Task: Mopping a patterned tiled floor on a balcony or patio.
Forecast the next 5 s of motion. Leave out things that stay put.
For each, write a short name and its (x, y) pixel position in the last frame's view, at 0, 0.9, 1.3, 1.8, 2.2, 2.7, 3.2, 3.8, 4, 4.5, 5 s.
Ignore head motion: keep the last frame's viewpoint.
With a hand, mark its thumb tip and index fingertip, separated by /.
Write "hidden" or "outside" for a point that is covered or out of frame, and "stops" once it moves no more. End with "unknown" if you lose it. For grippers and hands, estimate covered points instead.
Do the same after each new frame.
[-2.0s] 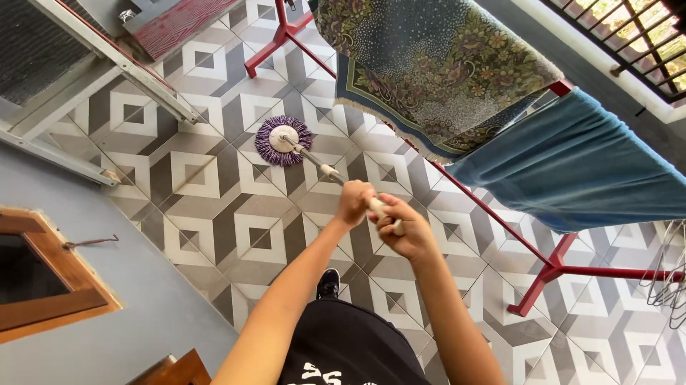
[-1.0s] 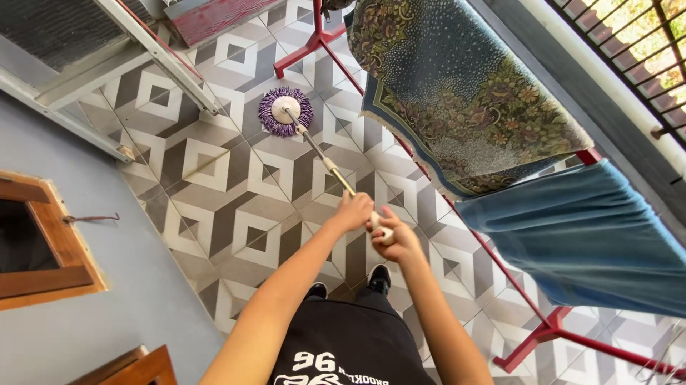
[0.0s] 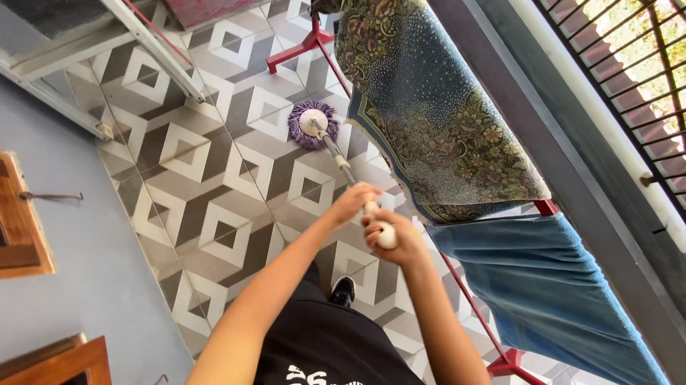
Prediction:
spin mop with purple head: (341, 161) (323, 118) (317, 110) (357, 153) (389, 193) (365, 207) (288, 196) (213, 190) (217, 195) (193, 218) (237, 242)
left hand: (371, 195)/(380, 195) (347, 165)/(348, 169) (336, 145)/(334, 154) (381, 172)/(382, 178) (429, 226)/(430, 220) (395, 243)/(394, 241) (317, 231)/(318, 231) (257, 218)/(261, 222) (270, 205)/(275, 219) (242, 234)/(244, 235) (290, 250)/(290, 247)
right hand: (375, 212)/(370, 217) (355, 178)/(349, 177) (334, 165)/(333, 159) (393, 190)/(383, 189) (451, 233)/(437, 235) (408, 259)/(397, 260) (294, 275)/(297, 257) (247, 246)/(247, 235) (265, 234)/(264, 238) (220, 277)/(219, 259) (291, 288)/(279, 272)

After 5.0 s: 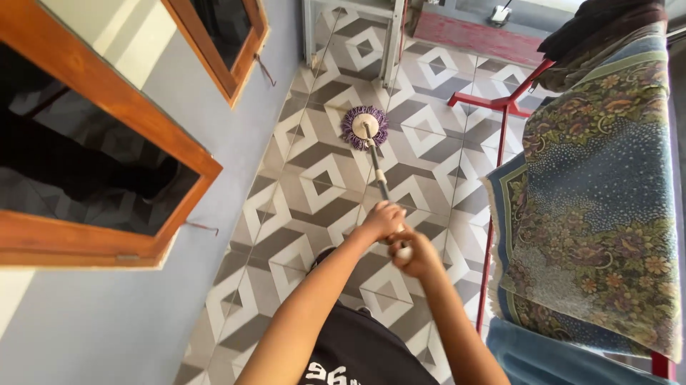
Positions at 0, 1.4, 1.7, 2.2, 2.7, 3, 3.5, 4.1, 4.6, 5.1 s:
spin mop with purple head: (379, 175) (358, 100) (342, 102) (312, 101) (310, 137) (330, 174) (324, 167) (291, 103) (293, 83) (321, 109)
left hand: (401, 217)/(399, 216) (378, 141)/(375, 145) (349, 150)/(352, 150) (334, 135)/(334, 147) (319, 150)/(326, 166) (350, 209)/(351, 214) (350, 197)/(354, 207) (312, 145)/(316, 145) (316, 115)/(316, 120) (358, 137)/(356, 146)
right hand: (396, 235)/(393, 219) (368, 145)/(367, 142) (332, 157)/(340, 150) (322, 155)/(324, 145) (312, 176)/(317, 174) (340, 238)/(341, 238) (348, 221)/(350, 223) (300, 155)/(301, 157) (310, 116)/(308, 121) (364, 140)/(354, 147)

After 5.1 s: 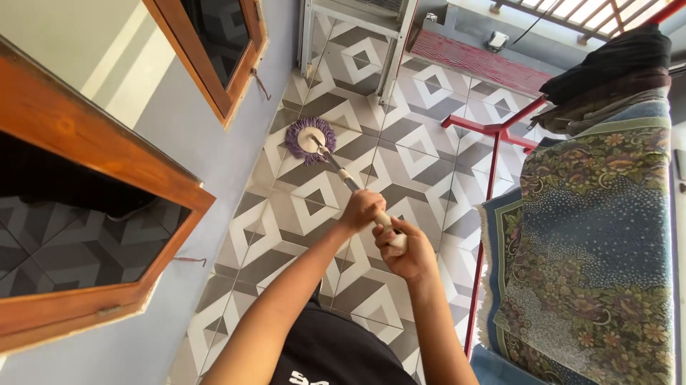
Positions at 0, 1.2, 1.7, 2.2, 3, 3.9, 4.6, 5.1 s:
spin mop with purple head: (344, 174) (405, 275) (375, 271) (353, 270) (300, 264) (263, 261) (279, 240) (318, 289)
left hand: (380, 202)/(376, 208) (439, 314)/(437, 304) (394, 312)/(392, 309) (369, 305)/(367, 301) (317, 303)/(316, 301) (290, 296)/(289, 295) (297, 277)/(304, 283) (351, 326)/(349, 328)
right hand: (395, 219)/(383, 224) (461, 341)/(451, 340) (405, 348)/(399, 322) (370, 334)/(364, 321) (297, 343)/(299, 328) (271, 325)/(272, 326) (282, 297)/(282, 301) (352, 360)/(341, 361)

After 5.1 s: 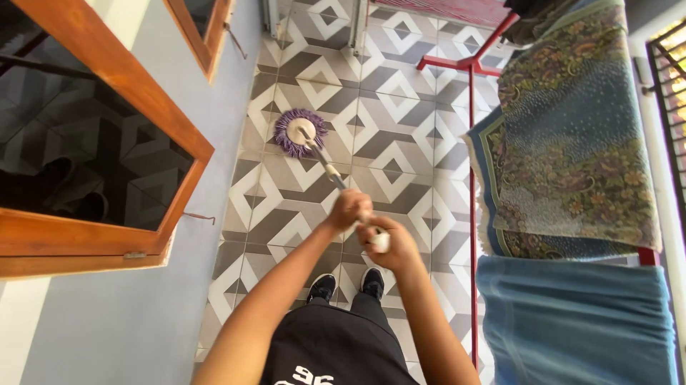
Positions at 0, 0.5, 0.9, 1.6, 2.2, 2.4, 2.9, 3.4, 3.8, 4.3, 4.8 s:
spin mop with purple head: (330, 171) (390, 201) (389, 216) (450, 327) (483, 304) (487, 271) (497, 225) (490, 207) (485, 218) (467, 285) (439, 341)
left hand: (366, 201)/(364, 210) (429, 244)/(429, 253) (403, 261)/(403, 258) (479, 384)/(475, 367) (489, 368)/(488, 365) (491, 317)/(483, 319) (507, 278)/(497, 283) (493, 257)/(484, 258) (476, 257)/(466, 261) (485, 316)/(477, 316) (472, 366)/(458, 366)
right hand: (372, 219)/(363, 223) (453, 267)/(434, 260) (409, 282)/(397, 281) outside outside (496, 343)/(489, 341) (517, 299)/(504, 290) (495, 275)/(491, 267) (464, 271)/(466, 263) (495, 345)/(491, 346) outside

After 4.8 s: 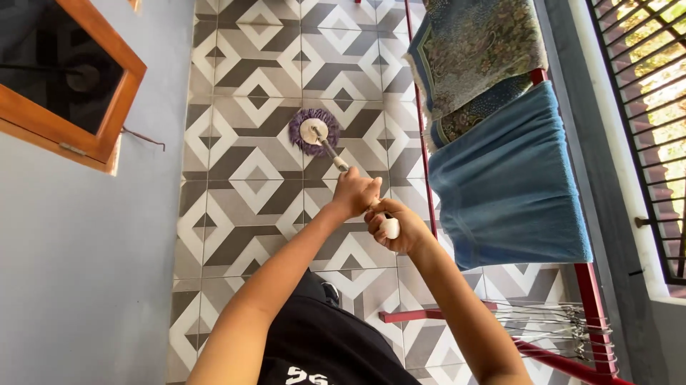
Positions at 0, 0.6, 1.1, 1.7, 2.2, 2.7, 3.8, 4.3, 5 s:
spin mop with purple head: (340, 164) (309, 123) (292, 114) (274, 156) (268, 203) (243, 185) (288, 220) (287, 269) (212, 214)
left hand: (377, 187)/(370, 198) (341, 152)/(340, 163) (332, 149)/(329, 157) (318, 182)/(314, 188) (317, 237)/(319, 236) (279, 223)/(285, 220) (330, 236)/(332, 245) (343, 266)/(348, 279) (256, 232)/(254, 232)
right hand: (376, 205)/(376, 206) (340, 168)/(335, 160) (325, 164)/(322, 165) (313, 207)/(312, 211) (320, 250)/(319, 258) (273, 248)/(274, 249) (334, 271)/(328, 261) (364, 307)/(348, 293) (245, 253)/(247, 254)

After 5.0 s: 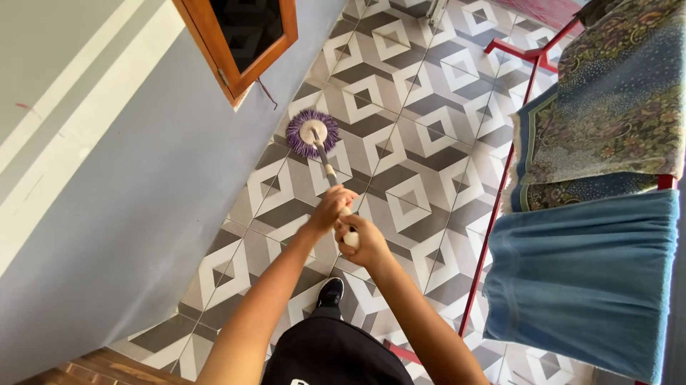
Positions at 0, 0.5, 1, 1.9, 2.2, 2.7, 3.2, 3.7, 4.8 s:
spin mop with purple head: (329, 170) (348, 171) (361, 184) (373, 287) (386, 281) (353, 278) (363, 293) (366, 296) (483, 374)
left hand: (350, 203)/(349, 202) (382, 207)/(374, 212) (386, 217)/(387, 220) (389, 317)/(395, 319) (420, 300)/(416, 293) (383, 323)/(381, 312) (400, 322)/(395, 320) (390, 323)/(385, 326) outside
right hand: (345, 214)/(345, 215) (390, 219)/(377, 223) (402, 236)/(391, 239) (398, 354)/(397, 342) (443, 330)/(431, 331) (377, 370)/(378, 357) (407, 366)/(404, 366) (395, 360)/(389, 360) outside

